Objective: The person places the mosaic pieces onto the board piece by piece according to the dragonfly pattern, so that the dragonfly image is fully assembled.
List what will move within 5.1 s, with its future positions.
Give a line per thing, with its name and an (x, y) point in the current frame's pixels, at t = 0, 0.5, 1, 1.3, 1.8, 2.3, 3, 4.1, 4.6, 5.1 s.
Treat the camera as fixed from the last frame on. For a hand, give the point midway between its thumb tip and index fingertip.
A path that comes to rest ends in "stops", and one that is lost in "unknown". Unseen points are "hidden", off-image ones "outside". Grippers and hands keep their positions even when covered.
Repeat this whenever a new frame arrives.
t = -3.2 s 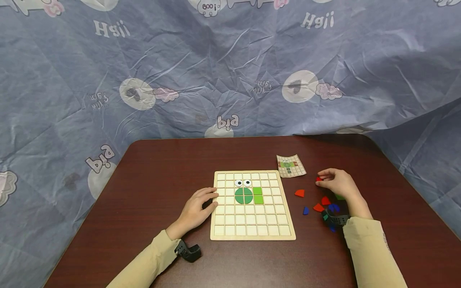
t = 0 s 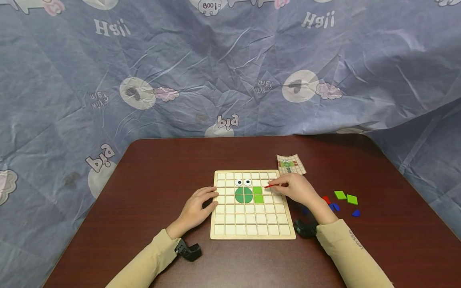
right hand: (276, 187) (276, 189) (275, 191) (276, 192) (275, 193) (276, 192) (301, 181) (304, 192) (304, 193) (301, 189)

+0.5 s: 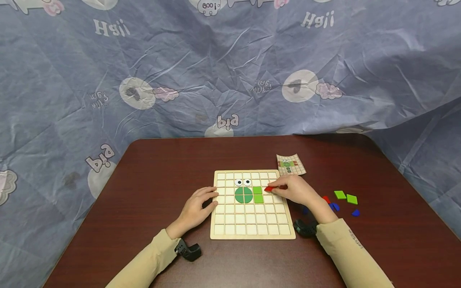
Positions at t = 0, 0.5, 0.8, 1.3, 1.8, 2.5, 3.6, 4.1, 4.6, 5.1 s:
red quarter-circle tile: (299, 193) (299, 193) (299, 193) (299, 193) (299, 193) (299, 193) (300, 192) (300, 192) (297, 187) (291, 185)
right hand: (275, 189) (274, 191) (275, 192) (275, 193) (276, 192) (301, 180) (304, 192) (303, 192) (301, 189) (293, 187)

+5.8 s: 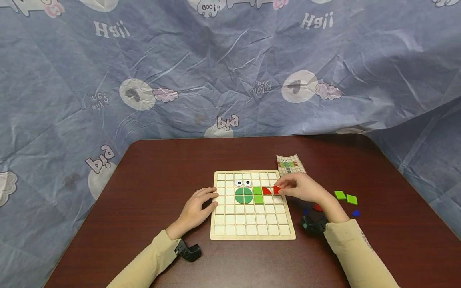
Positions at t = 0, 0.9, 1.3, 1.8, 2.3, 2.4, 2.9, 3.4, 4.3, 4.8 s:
red quarter-circle tile: (277, 190) (268, 198) stops
right hand: (283, 190) (274, 197) (273, 199) (274, 199) (274, 199) (275, 199) (287, 189) (306, 180) (341, 183) (344, 189)

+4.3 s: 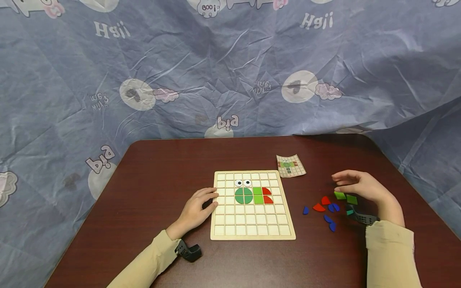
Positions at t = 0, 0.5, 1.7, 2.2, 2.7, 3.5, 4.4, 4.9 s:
light green square tile: (340, 195) (339, 195) (332, 184) (312, 172) (287, 169) (250, 174) (230, 186) (229, 190)
right hand: (341, 183) (344, 189) (336, 183) (316, 170) (293, 168) (255, 173) (236, 184) (235, 188)

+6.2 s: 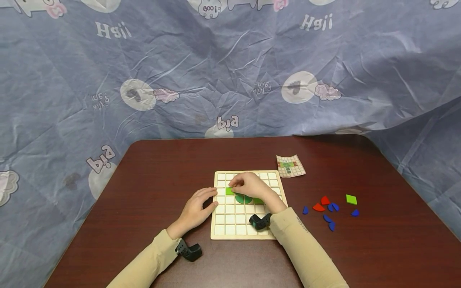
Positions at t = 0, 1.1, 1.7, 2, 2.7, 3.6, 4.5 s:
light green square tile: (352, 199) (352, 199) (352, 199) (352, 199) (352, 199) (350, 195) (343, 190)
right hand: (235, 188) (291, 175) (323, 180) (335, 182) (351, 191) (355, 194) (347, 191)

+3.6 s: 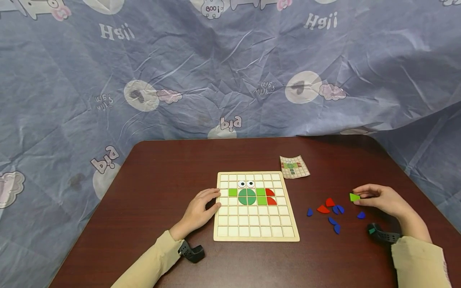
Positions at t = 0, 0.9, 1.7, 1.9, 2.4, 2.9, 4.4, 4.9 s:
light green square tile: (355, 197) (348, 192) (318, 184) (306, 184) (274, 188) (246, 195) (232, 202) (232, 201)
right hand: (361, 196) (353, 192) (322, 186) (310, 186) (277, 190) (249, 197) (236, 203) (236, 203)

